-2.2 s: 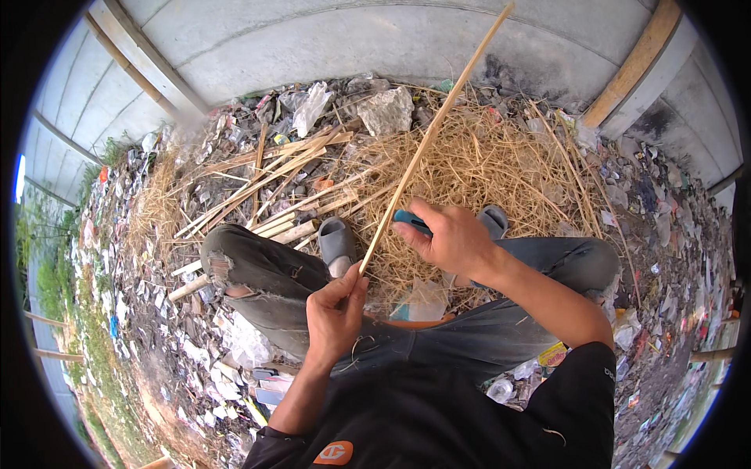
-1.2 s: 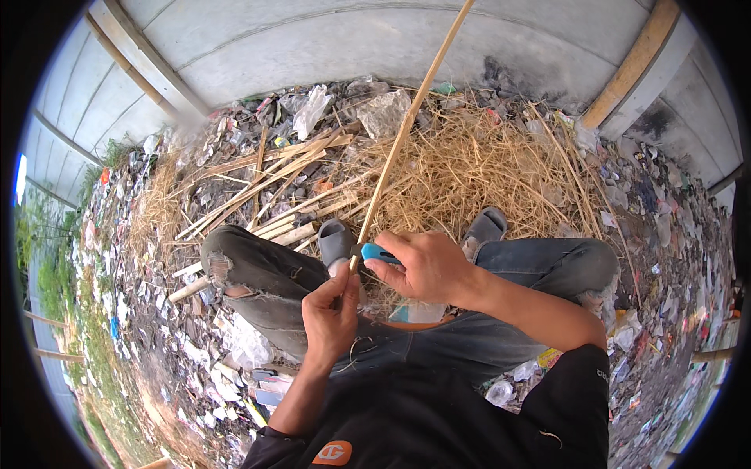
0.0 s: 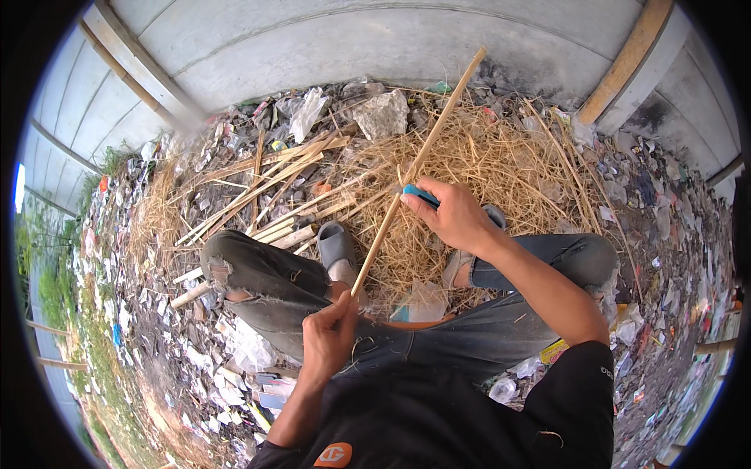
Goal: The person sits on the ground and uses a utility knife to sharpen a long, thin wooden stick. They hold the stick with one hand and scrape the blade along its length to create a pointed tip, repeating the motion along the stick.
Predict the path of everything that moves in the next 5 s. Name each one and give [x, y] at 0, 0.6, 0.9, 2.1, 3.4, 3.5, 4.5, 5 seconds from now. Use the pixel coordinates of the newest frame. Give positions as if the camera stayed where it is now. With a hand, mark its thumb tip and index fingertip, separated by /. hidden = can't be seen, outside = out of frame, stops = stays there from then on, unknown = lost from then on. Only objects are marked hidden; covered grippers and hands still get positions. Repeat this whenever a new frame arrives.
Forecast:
long thin wooden stick: [414, 168] [421, 178] [438, 177] [449, 143] [439, 138] [441, 140] [455, 137] [447, 134]
blue utility knife: [421, 196] [453, 177] [445, 185] [473, 158] [434, 161] [431, 171] [456, 167] [484, 158]
left hand: [355, 304]/[349, 291] [350, 313]/[347, 299] [355, 314]/[353, 303] [369, 292]/[369, 277] [364, 292]/[364, 279] [361, 296]/[362, 282] [362, 294]/[357, 275] [364, 287]/[361, 269]
right hand: [405, 203]/[415, 199] [428, 187]/[435, 163] [421, 195]/[430, 186] [430, 164]/[436, 176] [437, 159]/[448, 184] [432, 171]/[443, 195] [434, 173]/[446, 179] [451, 171]/[462, 167]

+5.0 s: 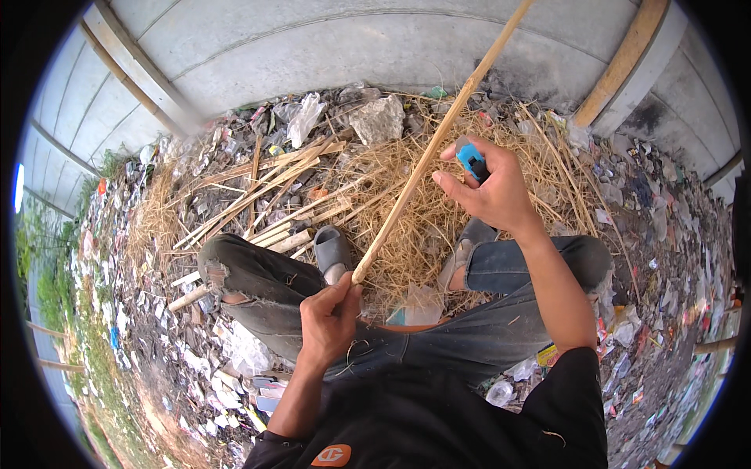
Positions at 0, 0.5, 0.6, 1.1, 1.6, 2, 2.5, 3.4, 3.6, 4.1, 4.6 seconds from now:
long thin wooden stick: [438, 138] [420, 131] [414, 131] [419, 157] [395, 146] [384, 172] [399, 154] [433, 162] [440, 164] [421, 153] [424, 132]
blue utility knife: [473, 162] [408, 214] [396, 233] [483, 143] [380, 240] [382, 226] [385, 211] [451, 161] [519, 126] [450, 152] [395, 224]
left hand: [357, 290]/[354, 273] [364, 275]/[367, 265] [363, 271]/[366, 262] [342, 314]/[349, 311] [340, 298]/[345, 289] [312, 341]/[320, 334] [332, 317]/[337, 307] [326, 338]/[330, 328] [326, 339]/[331, 329] [345, 325]/[353, 312] [360, 277]/[361, 262]
right hand: [440, 175]/[452, 171] [400, 218]/[421, 222] [386, 236]/[409, 238] [468, 140]/[475, 158] [369, 248]/[399, 241] [523, 100]/[523, 131] [379, 213]/[400, 218] [414, 179]/[420, 176] [504, 105]/[483, 112] [411, 163]/[415, 177] [378, 231]/[403, 231]

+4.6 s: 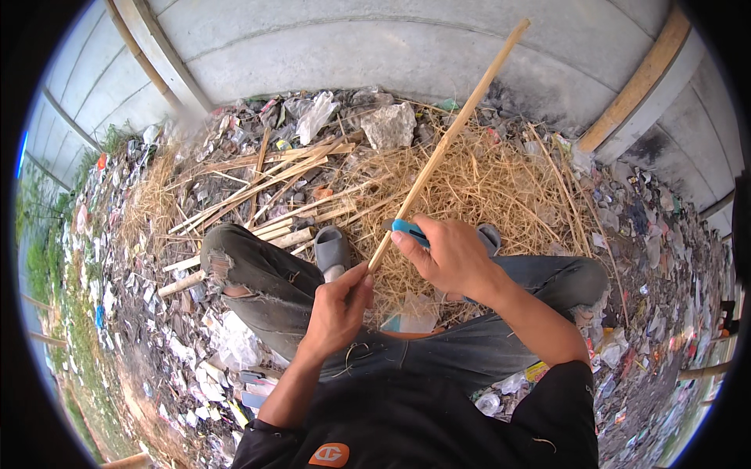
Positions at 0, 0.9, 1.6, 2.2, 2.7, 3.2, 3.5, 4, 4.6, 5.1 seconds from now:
long thin wooden stick: [445, 144] [426, 166] [437, 177] [446, 190] [436, 164] [422, 152] [432, 168] [434, 176] [444, 188] [458, 193]
blue utility knife: [410, 231] [430, 193] [438, 204] [475, 181] [495, 167] [389, 249] [446, 183] [449, 194] [454, 199] [495, 179]
left hand: [369, 280]/[370, 265] [354, 298]/[352, 284] [349, 301]/[354, 297] [352, 306]/[357, 302] [355, 296]/[356, 281] [361, 280]/[359, 261] [359, 296]/[357, 274] [350, 301]/[358, 287] stops
right hand: [394, 236]/[415, 239] [417, 198]/[434, 197] [423, 204]/[426, 189] [449, 185]/[456, 192] [470, 158]/[473, 178] [379, 256]/[405, 254] [433, 184]/[452, 196] [433, 198]/[449, 202] [435, 203]/[439, 186] [472, 170]/[473, 175]

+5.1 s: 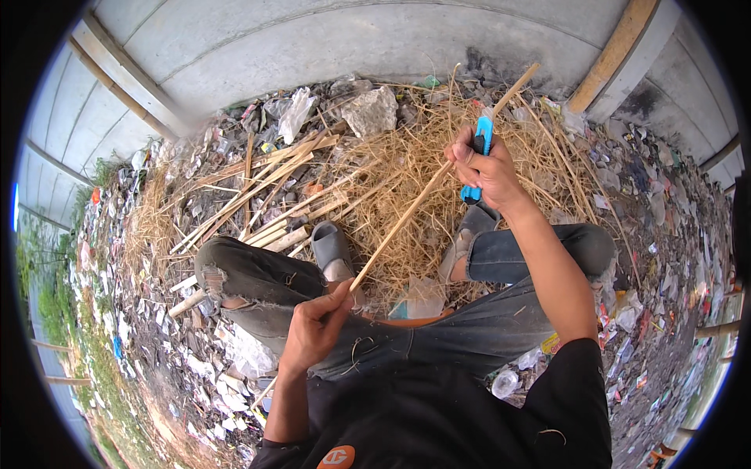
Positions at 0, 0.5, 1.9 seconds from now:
long thin wooden stick: [444, 171] [462, 168] [428, 147]
blue utility knife: [479, 152] [572, 128] [469, 146]
right hand: [452, 146]/[456, 151] [599, 94]/[592, 97] [460, 150]/[461, 161]

